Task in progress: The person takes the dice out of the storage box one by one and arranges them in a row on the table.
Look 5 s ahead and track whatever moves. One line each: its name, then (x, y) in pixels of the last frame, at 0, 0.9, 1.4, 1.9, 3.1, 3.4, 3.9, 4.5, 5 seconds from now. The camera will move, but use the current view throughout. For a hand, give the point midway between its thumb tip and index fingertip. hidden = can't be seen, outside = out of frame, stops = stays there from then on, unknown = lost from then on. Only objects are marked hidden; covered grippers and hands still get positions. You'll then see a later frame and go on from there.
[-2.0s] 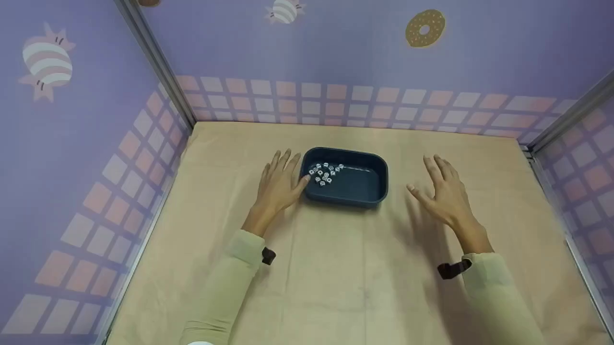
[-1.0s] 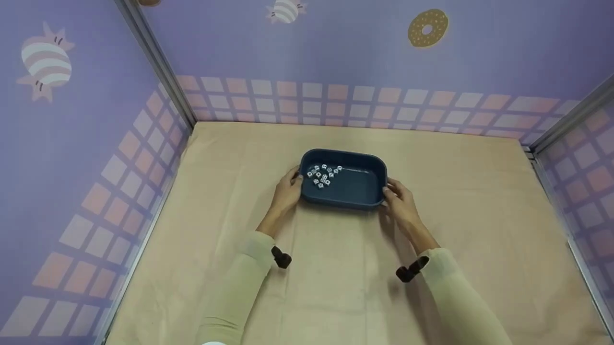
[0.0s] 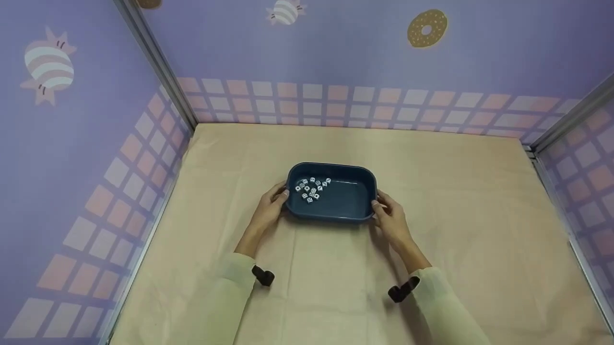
dark blue storage box: (331, 193) (342, 185) (346, 184) (361, 182) stops
small white die: (316, 196) (316, 196) (316, 196) (316, 196) (341, 186) (342, 186) (339, 187) (328, 228) (325, 231)
left hand: (285, 182) (298, 174) (301, 174) (314, 174) stops
right hand: (370, 192) (382, 184) (375, 168) (344, 182) (340, 184) (341, 183) (338, 187) (324, 226) (322, 228)

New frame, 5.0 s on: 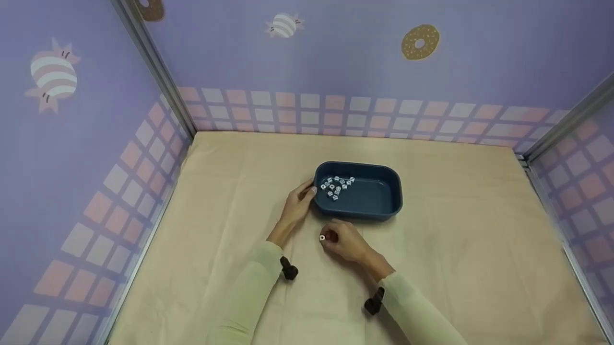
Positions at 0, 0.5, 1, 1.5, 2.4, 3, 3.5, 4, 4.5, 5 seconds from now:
right hand: (319, 236) (318, 236) (318, 235) (324, 221) (331, 191) (330, 193) (331, 195) (331, 196) (331, 189) (334, 199)

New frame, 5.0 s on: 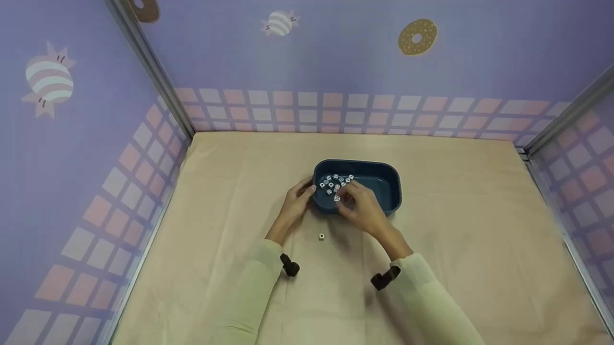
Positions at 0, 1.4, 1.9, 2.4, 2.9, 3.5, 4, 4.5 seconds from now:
small white die: (337, 198) (328, 236) stops
right hand: (334, 197) (318, 234) stops

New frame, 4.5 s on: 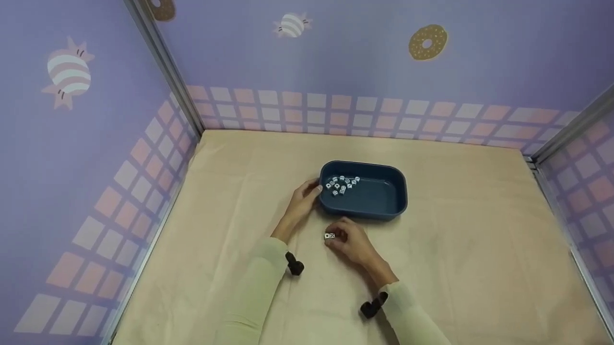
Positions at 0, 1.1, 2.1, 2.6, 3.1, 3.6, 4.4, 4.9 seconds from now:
right hand: (323, 233) (336, 179) (332, 186) (334, 187) (337, 187) (336, 190) (335, 191) (329, 191)

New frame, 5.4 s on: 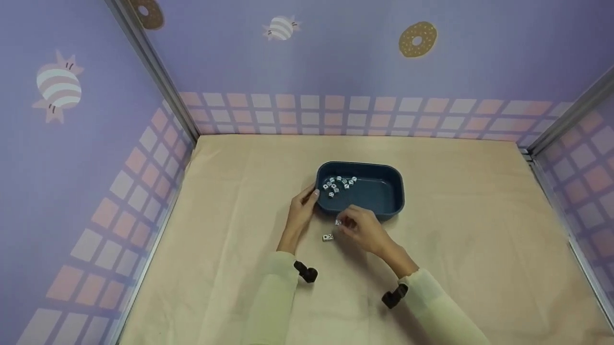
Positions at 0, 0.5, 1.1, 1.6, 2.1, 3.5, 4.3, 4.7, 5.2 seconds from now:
small white die: (338, 222) (335, 235) (336, 237) (335, 237) (335, 237) hidden (335, 238) stops
right hand: (334, 220) (332, 232) (333, 234) (326, 234) (325, 234) (324, 232) (326, 185) stops

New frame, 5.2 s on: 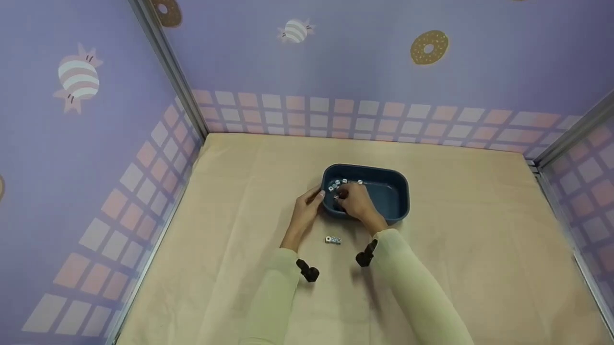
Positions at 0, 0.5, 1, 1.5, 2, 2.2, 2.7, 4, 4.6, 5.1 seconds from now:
small white die: (336, 196) (336, 200) (336, 199) (335, 200) (345, 235) (345, 240) stops
right hand: (333, 192) (332, 194) (333, 193) (331, 197) (341, 233) (341, 237) (339, 239) (343, 225) (338, 184) (336, 187)

